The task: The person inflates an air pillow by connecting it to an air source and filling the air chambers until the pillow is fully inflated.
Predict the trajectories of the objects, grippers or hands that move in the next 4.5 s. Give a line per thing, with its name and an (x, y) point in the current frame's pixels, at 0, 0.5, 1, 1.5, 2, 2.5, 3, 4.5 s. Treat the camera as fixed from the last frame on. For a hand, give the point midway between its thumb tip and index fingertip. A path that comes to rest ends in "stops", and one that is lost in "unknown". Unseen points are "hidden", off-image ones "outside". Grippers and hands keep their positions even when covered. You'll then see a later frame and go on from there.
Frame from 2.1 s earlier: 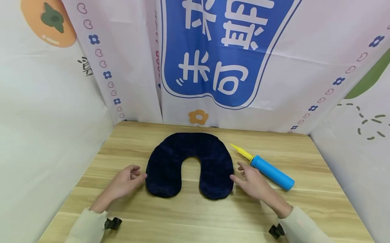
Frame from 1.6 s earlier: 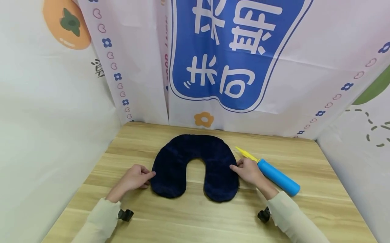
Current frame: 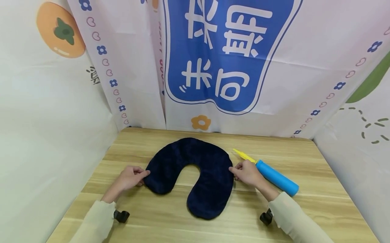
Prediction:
navy U-shaped inflatable neck pillow: (196, 153) (198, 153) (204, 155) (205, 159) (204, 160) (209, 168) (208, 170) (206, 173)
left hand: (144, 173) (145, 169) (152, 151) (156, 180) (166, 193) (156, 175) (147, 191) (151, 165)
right hand: (226, 171) (225, 170) (222, 188) (225, 163) (220, 164) (221, 179) (220, 161) (220, 181)

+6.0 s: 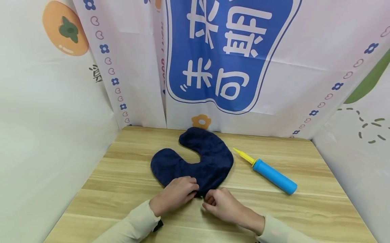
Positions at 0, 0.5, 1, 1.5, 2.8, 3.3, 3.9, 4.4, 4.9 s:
navy U-shaped inflatable neck pillow: (206, 171) (206, 169) (206, 169) (207, 169) (205, 170) (202, 169) (201, 171) (192, 170) (189, 170)
left hand: (191, 193) (192, 183) (192, 181) (197, 184) (190, 184) (198, 185) (193, 183) (183, 182) (193, 179)
right hand: (198, 203) (197, 193) (197, 187) (200, 187) (211, 183) (207, 184) (210, 183) (212, 180) (210, 179)

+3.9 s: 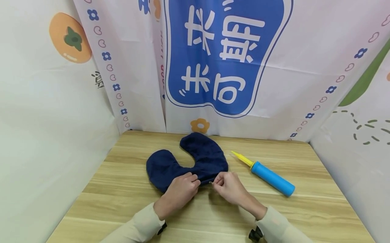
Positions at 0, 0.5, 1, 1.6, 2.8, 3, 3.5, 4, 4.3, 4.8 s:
navy U-shaped inflatable neck pillow: (199, 173) (191, 172) (188, 172) (188, 173) (186, 177) stops
left hand: (192, 185) (182, 184) (192, 181) (190, 184) (183, 192) (177, 192) (163, 190) (159, 188) (159, 183) (162, 181)
right hand: (208, 185) (211, 182) (209, 181) (213, 177) (214, 170) (207, 175) (206, 174) (207, 171) (209, 169) (205, 171)

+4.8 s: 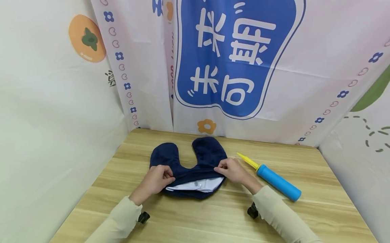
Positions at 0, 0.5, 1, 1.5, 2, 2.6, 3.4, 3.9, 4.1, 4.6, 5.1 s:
blue hand pump with yellow nozzle: (275, 180) (275, 180) (275, 180) (274, 178) (274, 178) (272, 177) (263, 171) (246, 173) (242, 176) (238, 179) (237, 182)
left hand: (169, 179) (194, 184) (192, 183) (192, 184) (191, 184) (192, 186) (192, 184) (194, 179) (194, 177) (195, 175) (195, 174)
right hand: (211, 171) (211, 171) (228, 169) (266, 175) (273, 183) (272, 180) (264, 173) (249, 176) (244, 178) (239, 180) (239, 184)

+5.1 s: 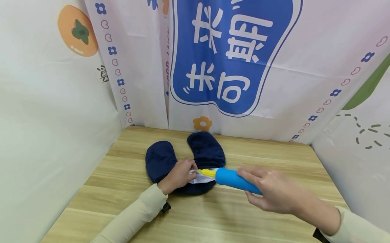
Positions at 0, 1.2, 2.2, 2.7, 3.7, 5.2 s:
navy U-shaped inflatable neck pillow: (190, 172) (190, 171) (188, 169) (187, 166) (188, 168) (182, 167)
blue hand pump with yellow nozzle: (234, 180) (231, 183) (224, 182) (227, 178) (223, 182) (224, 178)
left hand: (191, 172) (192, 167) (189, 162) (186, 158) (187, 162) (181, 164)
right hand: (236, 182) (232, 189) (225, 190) (229, 183) (225, 188) (226, 180)

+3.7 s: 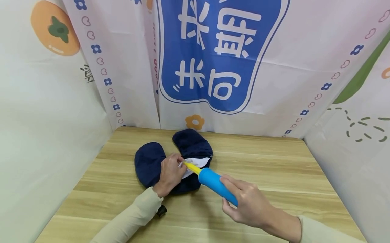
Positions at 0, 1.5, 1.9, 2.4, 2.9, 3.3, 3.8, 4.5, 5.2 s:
navy U-shaped inflatable neck pillow: (180, 169) (174, 168) (172, 166) (166, 165) (161, 160) (157, 157) stops
blue hand pump with yellow nozzle: (215, 182) (216, 179) (212, 180) (202, 184) (190, 183) (199, 186) (220, 196) (189, 179) (215, 191)
left hand: (179, 163) (172, 165) (180, 171) (180, 159) (175, 155) (171, 149) (169, 148) (171, 156) (170, 153)
right hand: (217, 189) (218, 180) (215, 182) (204, 189) (190, 190) (199, 193) (224, 208) (190, 187) (215, 199)

